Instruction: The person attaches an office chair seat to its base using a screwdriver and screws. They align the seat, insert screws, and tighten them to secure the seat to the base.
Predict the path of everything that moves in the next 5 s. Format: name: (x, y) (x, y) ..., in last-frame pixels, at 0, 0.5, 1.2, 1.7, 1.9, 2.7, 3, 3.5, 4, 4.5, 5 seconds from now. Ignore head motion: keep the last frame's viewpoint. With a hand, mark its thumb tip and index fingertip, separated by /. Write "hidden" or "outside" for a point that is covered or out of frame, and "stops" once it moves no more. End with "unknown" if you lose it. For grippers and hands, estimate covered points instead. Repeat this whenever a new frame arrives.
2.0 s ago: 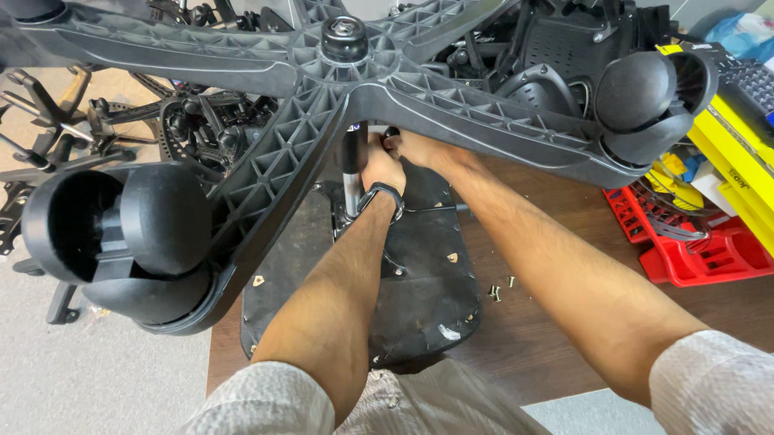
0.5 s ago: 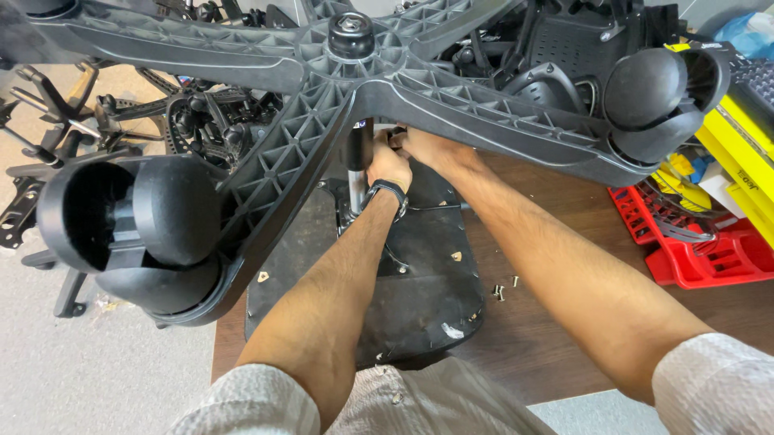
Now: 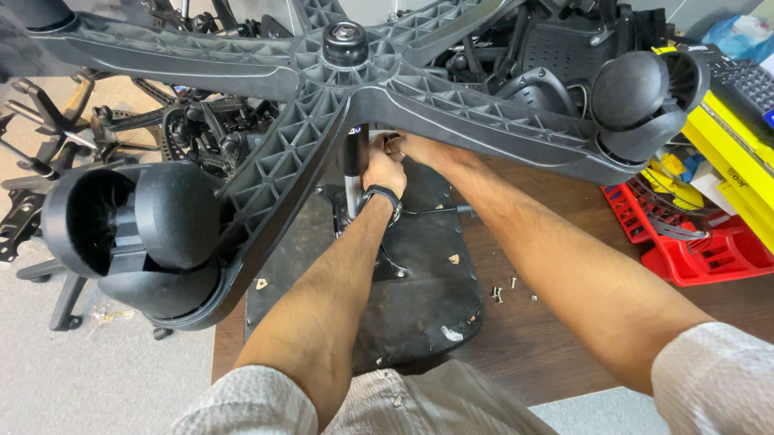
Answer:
black-handled screwdriver: (393, 140) (389, 138) (383, 153) (395, 155) (397, 156) (390, 158) (384, 161) (382, 158) (392, 166) stops
five-legged chair base with casters: (345, 60) (345, 60) (344, 56) (356, 54) (359, 55) (362, 61) (356, 58) (360, 59) stops
left hand: (394, 155)/(389, 135) (389, 154)/(386, 135) (348, 183)/(335, 187) (374, 177)/(358, 157) (374, 186)/(358, 155) (379, 196)/(377, 152) (379, 189)/(372, 170) (379, 186)/(372, 174) (382, 185)/(368, 169) (382, 186)/(373, 173) (380, 187)/(373, 175)
right hand: (391, 148)/(397, 122) (393, 144)/(396, 120) (380, 137)/(394, 120) (392, 137)/(400, 111) (393, 135)/(401, 120) (389, 137)/(400, 132) (379, 139)/(382, 124) (384, 140)/(392, 137) (394, 140)/(404, 125) (397, 140)/(398, 124) (391, 143)/(395, 122)

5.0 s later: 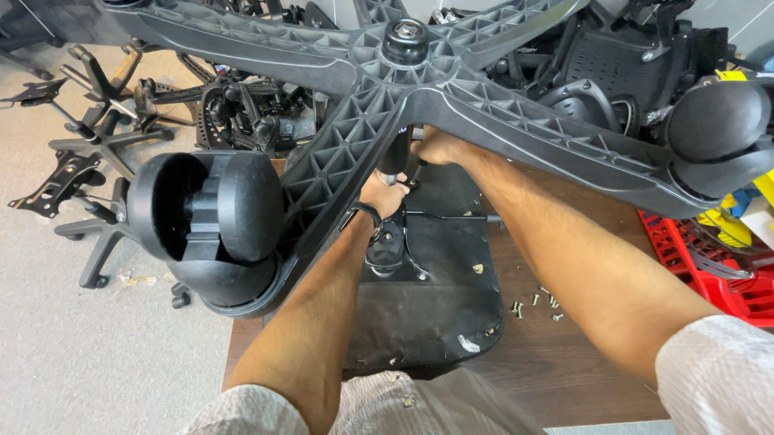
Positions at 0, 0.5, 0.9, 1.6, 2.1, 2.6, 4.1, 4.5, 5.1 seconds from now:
left hand: (405, 190)/(399, 177) (404, 190)/(398, 180) (404, 190)/(397, 178) (405, 188)/(400, 181) (404, 188)/(398, 179) (406, 190)/(400, 182) (403, 180)/(393, 168) (397, 178)/(383, 159) (400, 178)/(389, 162)
right hand: (423, 147)/(429, 126) (416, 150)/(429, 126) (416, 138)/(430, 128) (433, 150)/(429, 133) (444, 150)/(444, 141) (425, 144)/(440, 134) (420, 157)/(424, 135) (432, 157)/(440, 126) (438, 160)/(444, 154)

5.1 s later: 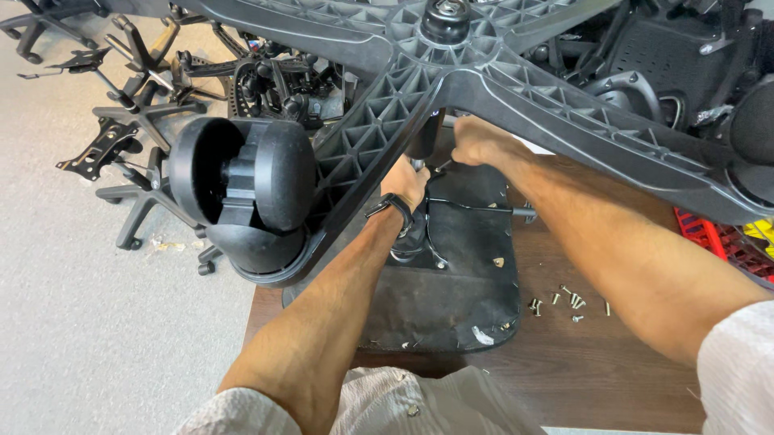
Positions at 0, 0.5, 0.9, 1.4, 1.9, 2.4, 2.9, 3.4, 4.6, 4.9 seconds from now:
black-handled screwdriver: (449, 161) (461, 156) (448, 154) (445, 158) (448, 159) (448, 157) (452, 154) (453, 156) (464, 153) (461, 150)
left hand: (426, 171)/(415, 155) (428, 174)/(416, 166) (428, 175)/(416, 163) (429, 177)/(417, 165) (438, 174)/(421, 156) (450, 134)/(432, 127) (447, 134)/(437, 125) (455, 146)/(445, 138) (448, 158)/(429, 139) (447, 160)/(430, 143)
right hand: (466, 154)/(472, 148) (476, 152)/(471, 141) (458, 142)/(452, 133) (450, 136)/(446, 126) (446, 139)/(441, 128) (458, 148)/(450, 136) (473, 144)/(461, 135) (451, 145)/(437, 139) (484, 142)/(465, 142) (484, 143)/(466, 139)

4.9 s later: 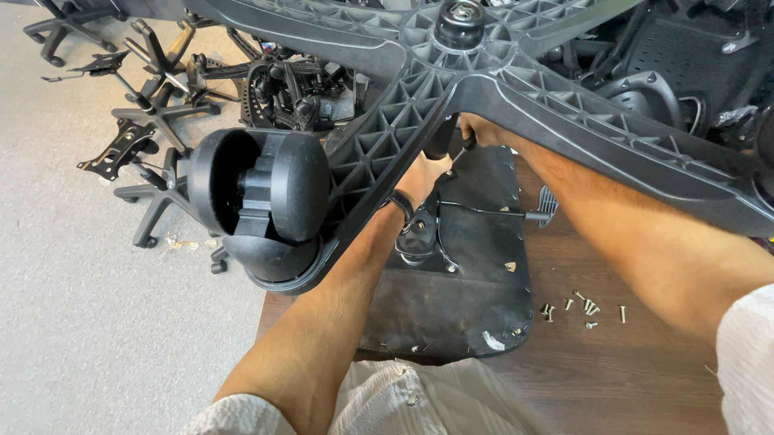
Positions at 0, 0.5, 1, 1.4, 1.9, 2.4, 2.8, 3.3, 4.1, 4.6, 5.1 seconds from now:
black-handled screwdriver: (467, 146) (464, 149) (449, 154) (451, 154) (453, 155) (459, 152) (464, 151) (457, 166) (441, 243) (447, 265) (443, 227)
five-legged chair base with casters: (458, 43) (457, 43) (444, 40) (444, 39) (454, 39) (449, 41) (461, 45) (456, 44) (407, 55) (406, 70) (399, 61)
left hand: (451, 158)/(434, 141) (451, 156)/(432, 140) (444, 155)/(432, 142) (448, 153)/(437, 143) (449, 156)/(434, 141) (445, 156)/(434, 146) (449, 160)/(434, 147) (449, 159)/(430, 141) (418, 194)/(388, 151) (429, 233)/(407, 206) (443, 244)/(435, 245)
right hand: (491, 139)/(472, 135) (483, 141)/(464, 137) (449, 138)/(434, 130) (449, 136)/(438, 126) (442, 137)/(432, 127) (444, 137)/(439, 126) (445, 121)/(446, 108) (465, 153)/(472, 139) (436, 252)/(445, 250) (444, 282)/(449, 275) (433, 274)/(431, 262)

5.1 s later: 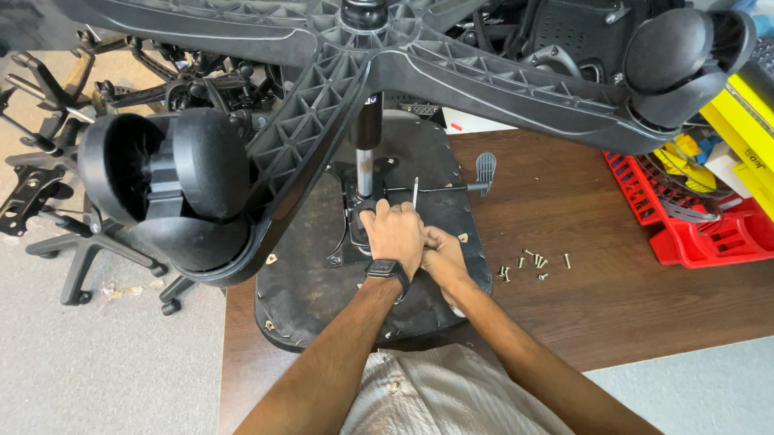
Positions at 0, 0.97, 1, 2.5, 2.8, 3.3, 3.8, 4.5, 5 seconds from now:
black-handled screwdriver: (415, 203) (417, 200) (417, 200) (427, 208) (426, 204) (427, 209) (429, 258) (438, 243) (417, 249)
five-legged chair base with casters: (364, 24) (388, 44) (388, 44) (388, 44) (388, 44) (388, 44) (388, 44) (384, 36) (382, 36)
long silver screw: (567, 261) (563, 258) (564, 258) (435, 223) (433, 221) (440, 207) (449, 190) hidden hidden
left hand: (418, 217)/(410, 220) (419, 212)/(407, 222) (419, 213)/(407, 222) (440, 226)/(435, 211) (438, 219)/(433, 212) (440, 217)/(436, 219) (446, 182)/(441, 181) (395, 137)/(371, 134) (378, 109)/(373, 105)
right hand: (412, 249)/(408, 238) (561, 260)/(579, 265) (561, 260)/(579, 265) (441, 226)/(434, 219) (437, 223)/(433, 224) (409, 249)/(406, 238) (420, 259)/(416, 264) (425, 242)/(425, 252) (406, 256)/(405, 260)

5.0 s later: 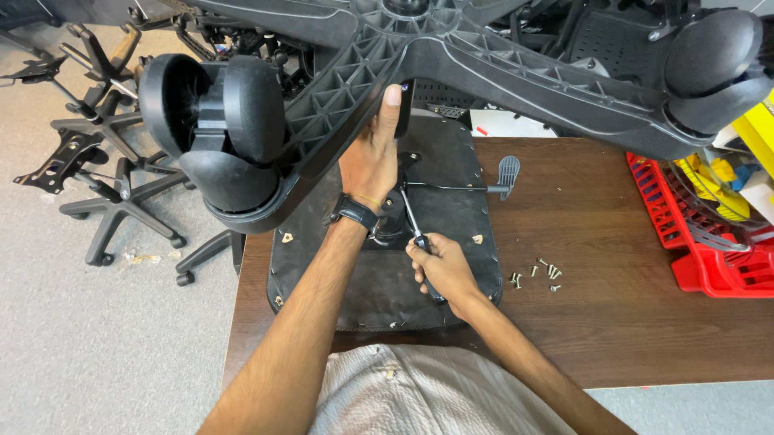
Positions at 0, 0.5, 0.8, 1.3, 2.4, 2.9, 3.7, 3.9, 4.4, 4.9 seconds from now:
black-handled screwdriver: (421, 242) (423, 239) (448, 205) (420, 167) (382, 138) (384, 148) (373, 135) (382, 148) (391, 189) (344, 146)
long silver screw: hidden hidden (364, 183) (371, 198) (368, 200) (362, 208) (349, 185) (349, 185) (349, 185) hidden
left hand: (395, 95)/(391, 93) (376, 110)/(369, 119) (363, 179)/(358, 169) (374, 202)/(370, 190) (371, 207)/(369, 195) (369, 216)/(349, 185) (343, 163)/(300, 153) (328, 187)/(314, 179) (344, 206)/(340, 199) (347, 205)/(348, 191)
right hand: (409, 248)/(408, 252) (420, 253)/(426, 244) (445, 227)/(451, 200) (417, 162)/(441, 151) (365, 144)/(390, 126) (371, 143)/(396, 130) (360, 141)/(378, 119) (371, 154)/(392, 141) (383, 187)/(403, 183) (325, 141)/(346, 129)

